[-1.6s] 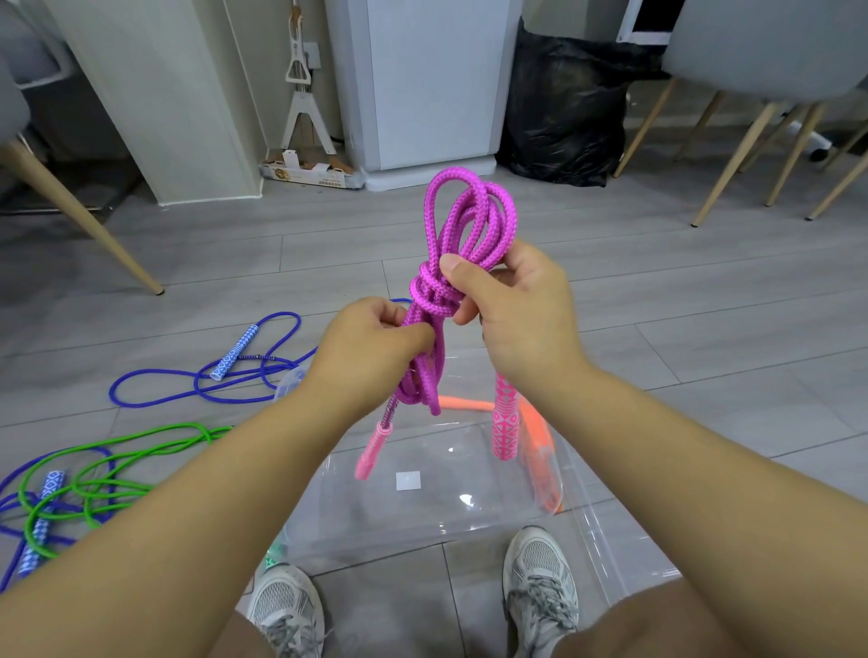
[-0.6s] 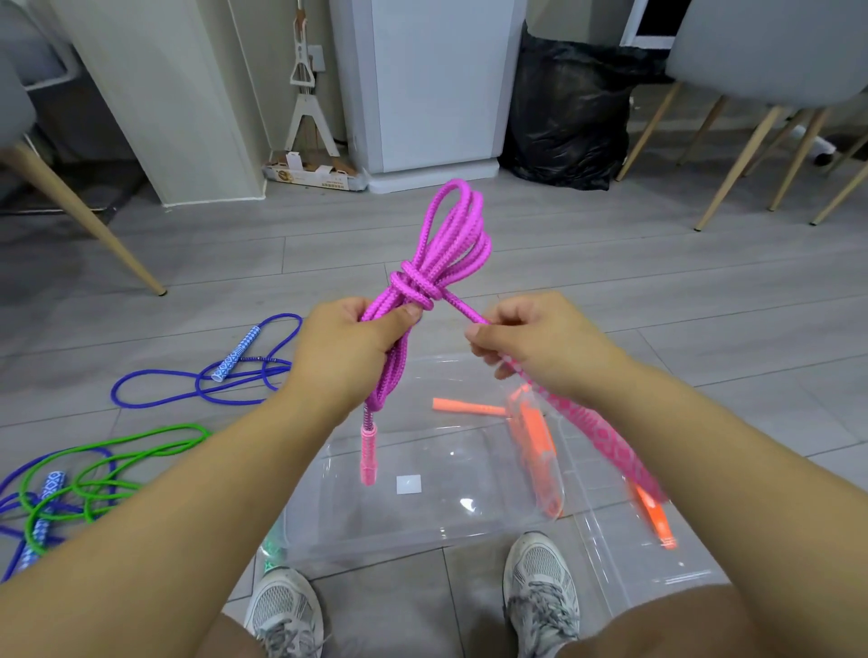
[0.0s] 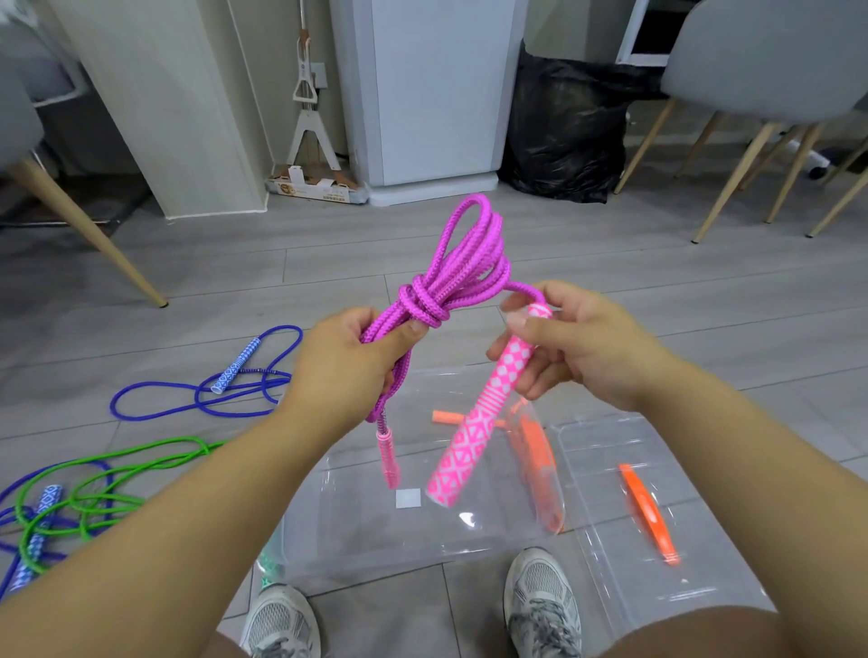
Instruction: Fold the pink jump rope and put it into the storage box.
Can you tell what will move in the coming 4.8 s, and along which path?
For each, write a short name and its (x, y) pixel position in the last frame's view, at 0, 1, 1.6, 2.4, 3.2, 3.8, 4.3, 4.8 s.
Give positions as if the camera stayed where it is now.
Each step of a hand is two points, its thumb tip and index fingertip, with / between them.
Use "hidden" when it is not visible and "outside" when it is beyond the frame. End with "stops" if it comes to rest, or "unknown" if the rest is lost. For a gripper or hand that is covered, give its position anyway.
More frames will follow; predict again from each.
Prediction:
pink jump rope: (426, 300) (457, 314) (470, 296) (465, 312) (447, 349) (441, 345) (445, 355) (454, 351)
left hand: (421, 316)/(392, 350) (441, 346)/(441, 341) (442, 394)/(468, 328) (443, 364)/(452, 356) (464, 302)/(454, 273) (461, 304)/(456, 274) (444, 303)/(472, 301) (435, 302)/(460, 306)
right hand: (505, 323)/(507, 317) (518, 281)/(523, 282) (523, 269)/(534, 268) (507, 273)/(516, 267) (449, 324)/(459, 304) (457, 317)/(450, 285) (460, 335)/(463, 316) (475, 330)/(478, 323)

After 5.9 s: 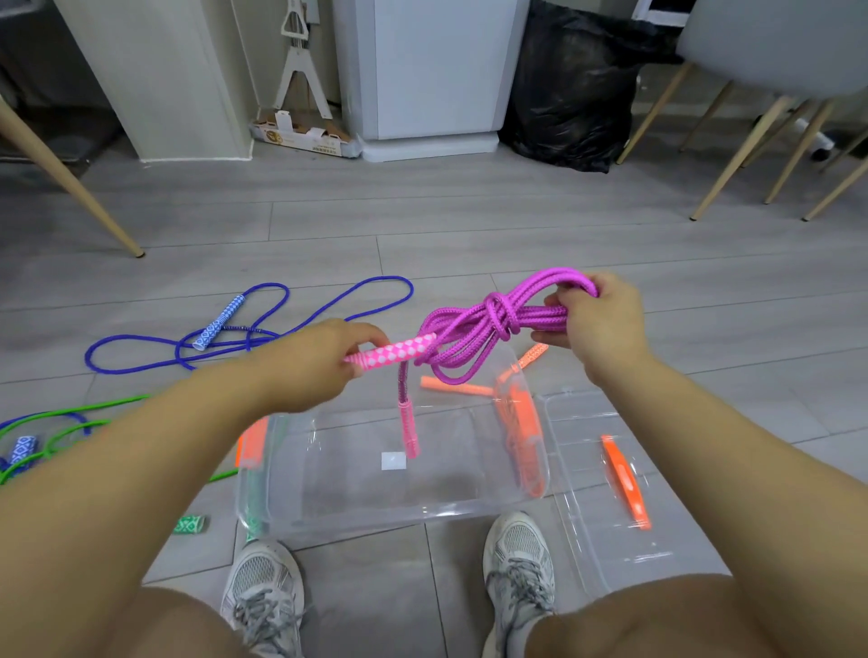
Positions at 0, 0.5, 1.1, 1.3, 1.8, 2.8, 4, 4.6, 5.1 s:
pink jump rope: (495, 317) (490, 321) (466, 348) (466, 360) (487, 347) (517, 338) (567, 242) (570, 181) (532, 355)
left hand: (363, 363)/(390, 349) (342, 380)/(383, 345) (360, 378)/(366, 371) (381, 380)/(363, 375) (353, 365)/(326, 382) (394, 348)/(381, 379) (436, 335)/(435, 338) (454, 319)/(453, 322) (459, 337)/(454, 341)
right hand: (564, 296)/(555, 290) (551, 299)/(543, 293) (514, 336)/(520, 335) (515, 355)/(531, 353) (573, 335)/(572, 338) (612, 317)/(609, 335) (633, 209)/(638, 197) (611, 176)/(626, 159) (543, 384)/(540, 367)

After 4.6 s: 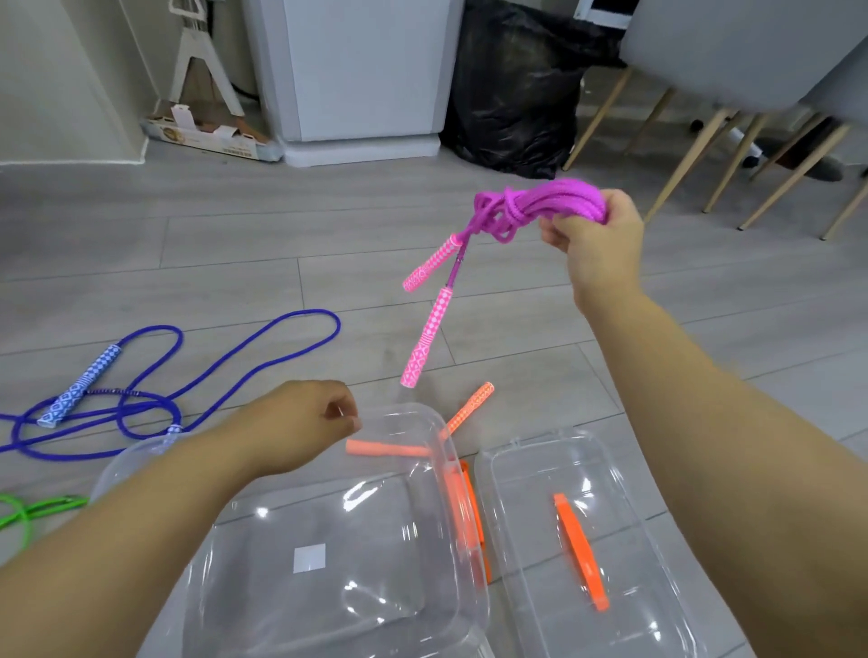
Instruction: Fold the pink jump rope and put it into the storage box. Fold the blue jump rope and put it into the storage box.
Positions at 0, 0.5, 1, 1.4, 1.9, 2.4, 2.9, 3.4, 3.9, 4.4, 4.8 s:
pink jump rope: (510, 212) (476, 402) (473, 474) stops
blue jump rope: (136, 397) (136, 397) (136, 397) (136, 397) (136, 397) (136, 397) (133, 405) (113, 381) (71, 393) (68, 422) (67, 404)
left hand: (359, 420)/(356, 424) (368, 437)/(363, 441) (360, 477)/(352, 476) (231, 556)/(218, 548) (55, 472)/(36, 484) (100, 453)/(93, 460) (173, 438)/(176, 425) (94, 329)/(95, 345) outside outside outside
right hand: (554, 227)/(571, 210) (484, 465)/(480, 444) (516, 510)/(510, 485) (463, 477)/(463, 449) (196, 464)/(204, 435) (195, 369)/(208, 364) (236, 381)/(246, 376) (219, 350)/(233, 343) (74, 440)/(83, 347) outside outside

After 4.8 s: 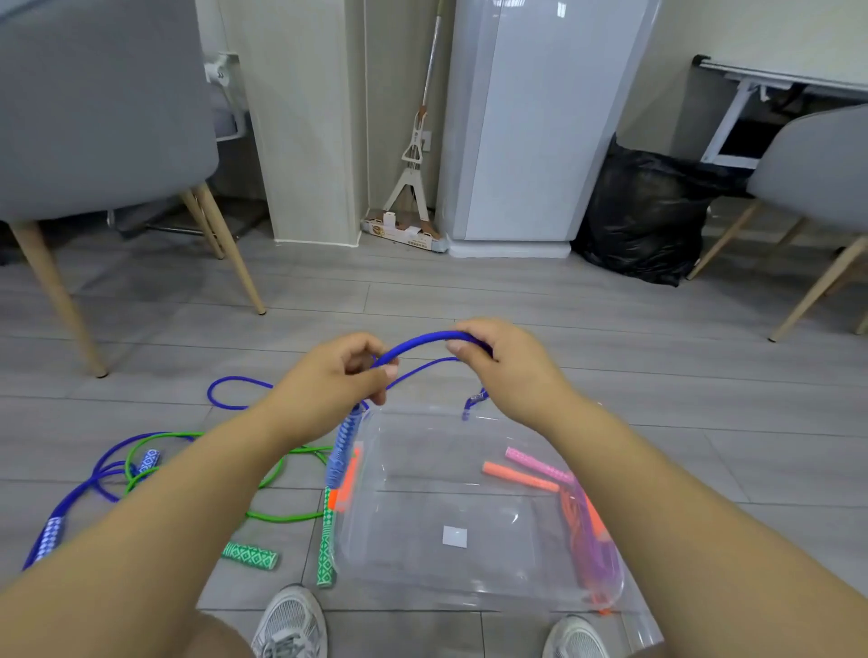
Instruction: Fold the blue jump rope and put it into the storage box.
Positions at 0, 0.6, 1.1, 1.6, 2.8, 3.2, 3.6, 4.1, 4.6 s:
blue jump rope: (427, 339) (449, 282) (415, 337) (395, 370) (333, 349) (371, 375) (432, 384) (396, 375) (402, 368)
left hand: (393, 370)/(394, 371) (363, 332)/(360, 350) (412, 344)/(414, 344) (341, 317)/(354, 330) (297, 268)/(311, 284) (374, 301)/(378, 312) (434, 336)/(440, 347) (411, 326)/(407, 348) (425, 315)/(423, 343)
right hand: (450, 339)/(442, 346) (553, 347)/(542, 366) (450, 381)/(438, 381) (438, 410)/(436, 420) (510, 426)/(517, 451) (466, 390)/(464, 407) (466, 339)/(460, 353) (485, 372)/(494, 389) (523, 319)/(517, 328)

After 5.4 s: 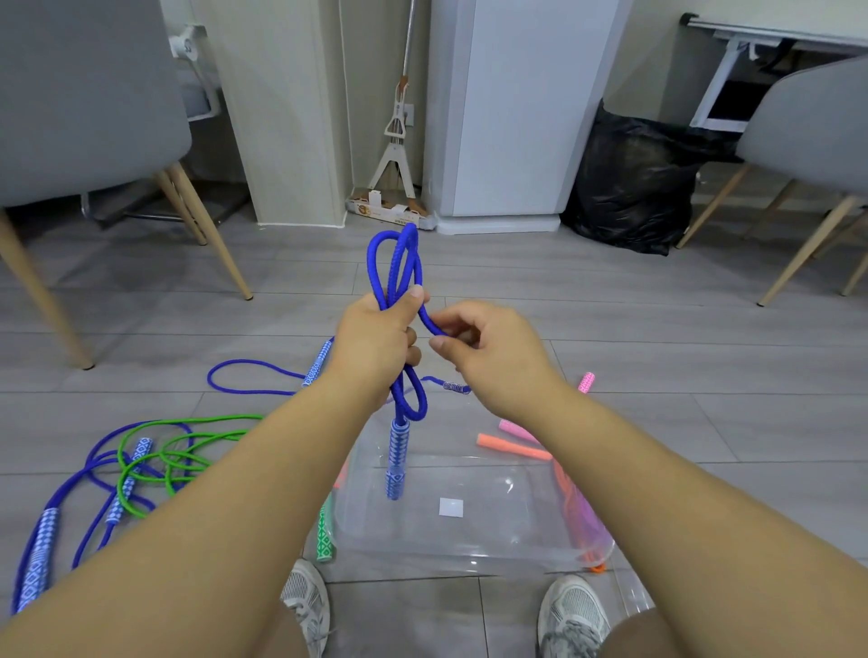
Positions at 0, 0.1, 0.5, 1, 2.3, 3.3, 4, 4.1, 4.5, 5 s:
blue jump rope: (400, 319) (395, 318) (326, 295) (343, 330) (411, 361) (416, 359) (390, 327) (371, 320) (328, 301) (375, 309)
left hand: (417, 286)/(429, 300) (408, 284)/(420, 300) (323, 261)/(339, 273) (343, 270)/(348, 292) (455, 324)/(434, 347) (443, 355)/(453, 358) (415, 311)/(432, 305) (396, 304)/(412, 303) (355, 271)/(339, 286) (403, 268)/(399, 290)
right hand: (432, 333)/(420, 319) (433, 337)/(433, 330) (511, 358)/(506, 364) (492, 370)/(466, 364) (437, 321)/(442, 349) (454, 289)/(462, 301) (447, 348)/(446, 361) (462, 337)/(475, 357) (511, 316)/(494, 321) (430, 309)/(426, 302)

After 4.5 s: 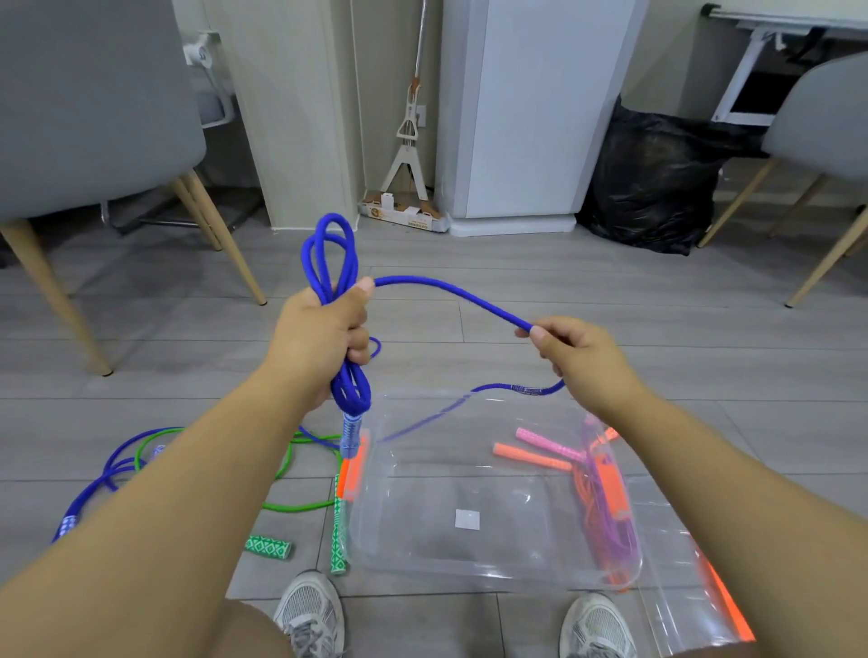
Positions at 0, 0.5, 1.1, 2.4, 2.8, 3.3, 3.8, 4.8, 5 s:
blue jump rope: (342, 315) (391, 323) (362, 309) (411, 353) (352, 318) (387, 333) (402, 328) (384, 336) (405, 347)
left hand: (370, 283)/(353, 299) (420, 280)/(416, 303) (373, 272)/(387, 295) (428, 292)/(428, 352) (392, 276)/(367, 313) (417, 299)/(407, 327) (430, 297)/(424, 328) (408, 299)/(407, 318) (425, 311)/(425, 342)
right hand: (533, 328)/(515, 333) (448, 323)/(444, 317) (485, 361)/(482, 372) (429, 328)/(428, 338) (510, 348)/(521, 362) (466, 311)/(458, 294) (435, 329)/(433, 330) (447, 356)/(441, 362) (430, 347)/(431, 358)

